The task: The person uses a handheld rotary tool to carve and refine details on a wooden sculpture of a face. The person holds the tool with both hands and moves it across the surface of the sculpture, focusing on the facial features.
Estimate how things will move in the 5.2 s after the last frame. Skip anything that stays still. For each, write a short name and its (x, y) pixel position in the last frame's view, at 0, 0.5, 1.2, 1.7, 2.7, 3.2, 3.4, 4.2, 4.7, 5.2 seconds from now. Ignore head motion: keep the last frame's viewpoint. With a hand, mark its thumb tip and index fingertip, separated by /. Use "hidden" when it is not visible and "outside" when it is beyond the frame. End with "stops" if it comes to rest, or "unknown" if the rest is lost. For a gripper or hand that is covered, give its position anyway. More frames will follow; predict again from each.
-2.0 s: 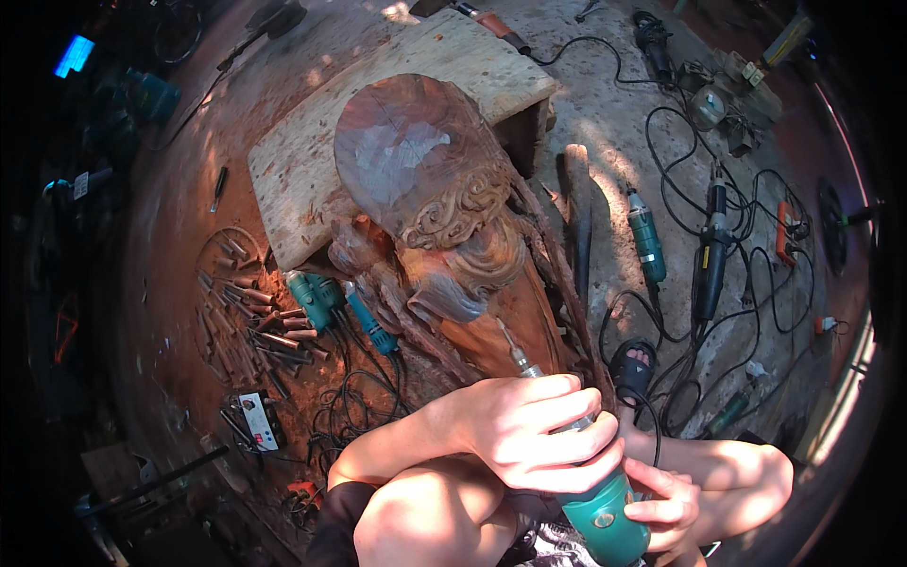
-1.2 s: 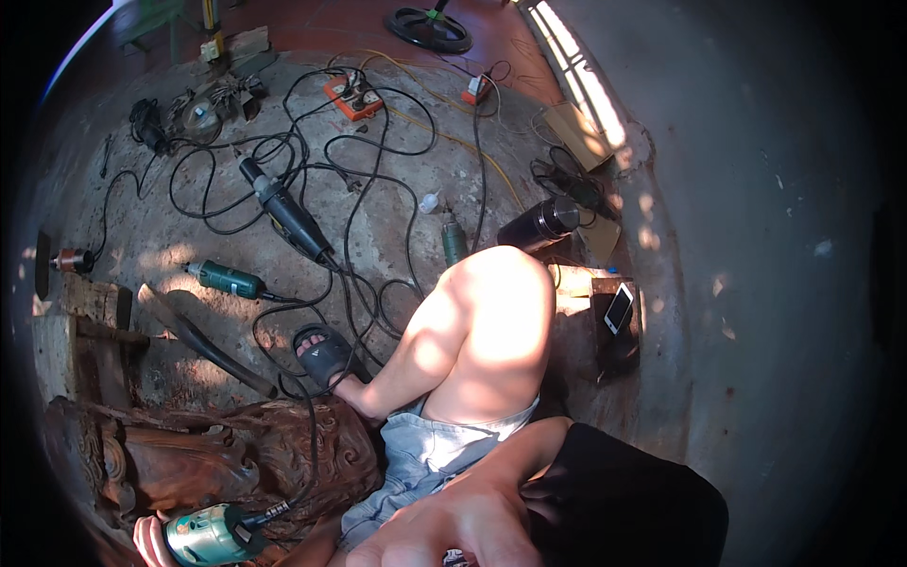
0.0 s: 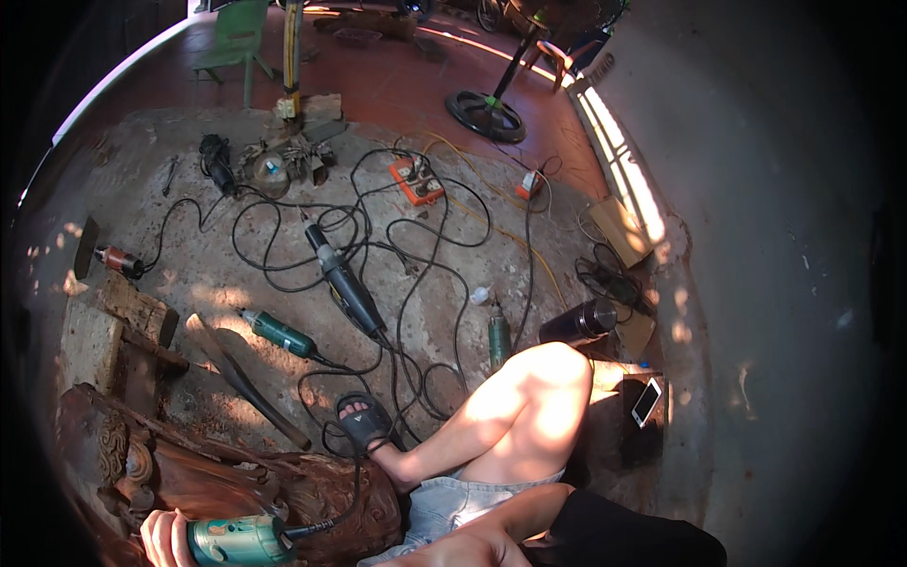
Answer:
green handheld rotary tool: (227, 540) (277, 501) (198, 413) (183, 415) (183, 411) (191, 409) (196, 406) (284, 464) (277, 463) (276, 465)
left hand: (185, 518)/(168, 506) (248, 489)/(226, 463) (197, 422)/(161, 400) (175, 418)/(146, 405) (179, 415)/(150, 402) (191, 419)/(158, 399) (195, 419)/(165, 398) (260, 471)/(243, 444) (253, 471)/(235, 445) (250, 465)/(233, 449)
right hand: outside (373, 513)/(284, 465) (257, 448)/(181, 370) (238, 434)/(167, 364) (234, 435)/(163, 361) (245, 435)/(171, 369) (248, 433)/(177, 366) (325, 489)/(271, 440) (315, 490)/(261, 438) (313, 488)/(259, 436)

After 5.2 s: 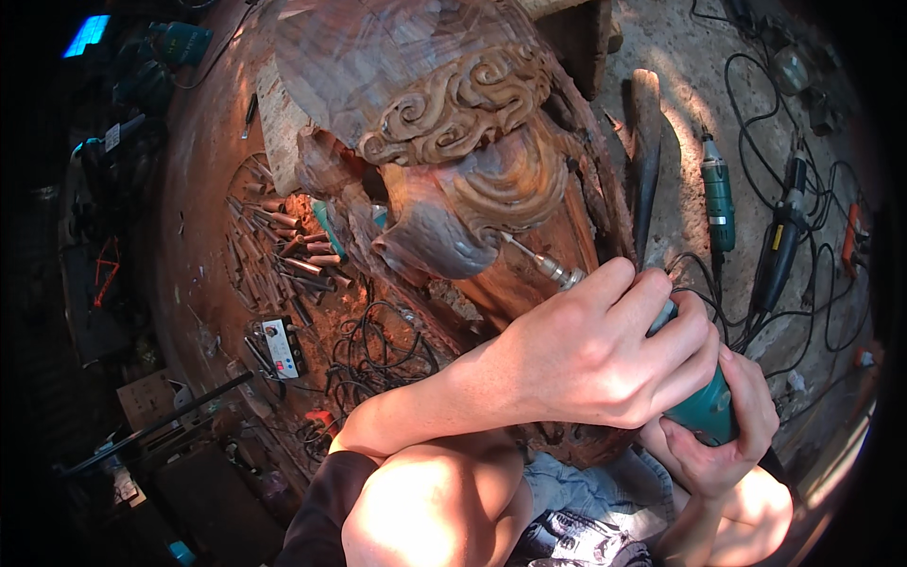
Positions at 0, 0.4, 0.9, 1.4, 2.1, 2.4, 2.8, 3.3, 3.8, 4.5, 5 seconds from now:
green handheld rotary tool: (692, 397) (692, 396) (691, 388) (691, 388) (705, 373) (704, 373) (696, 370) (687, 461) (810, 435) (814, 334) (804, 290)
carved wooden sculpture: (465, 196) (465, 196) (465, 196) (465, 196) (465, 196) (465, 196) (465, 196) (465, 196) (465, 196) (465, 196) (466, 244)
left hand: (661, 352)/(675, 321) (658, 352)/(678, 322) (646, 349)/(678, 318) (640, 348)/(682, 320) (658, 334)/(696, 307) (650, 336)/(693, 303) (639, 333)/(688, 299) (664, 414)/(715, 404) (735, 358)/(821, 402) (440, 381)/(445, 321) (460, 336)/(474, 279)
right hand: (650, 418)/(718, 354) (648, 416)/(719, 351) (649, 414)/(714, 344) (649, 418)/(712, 346) (660, 413)/(722, 339) (659, 412)/(722, 335) (659, 403)/(717, 327) (698, 513)/(720, 479) (768, 532)/(811, 421) (778, 385)/(803, 325) (771, 336)/(792, 283)

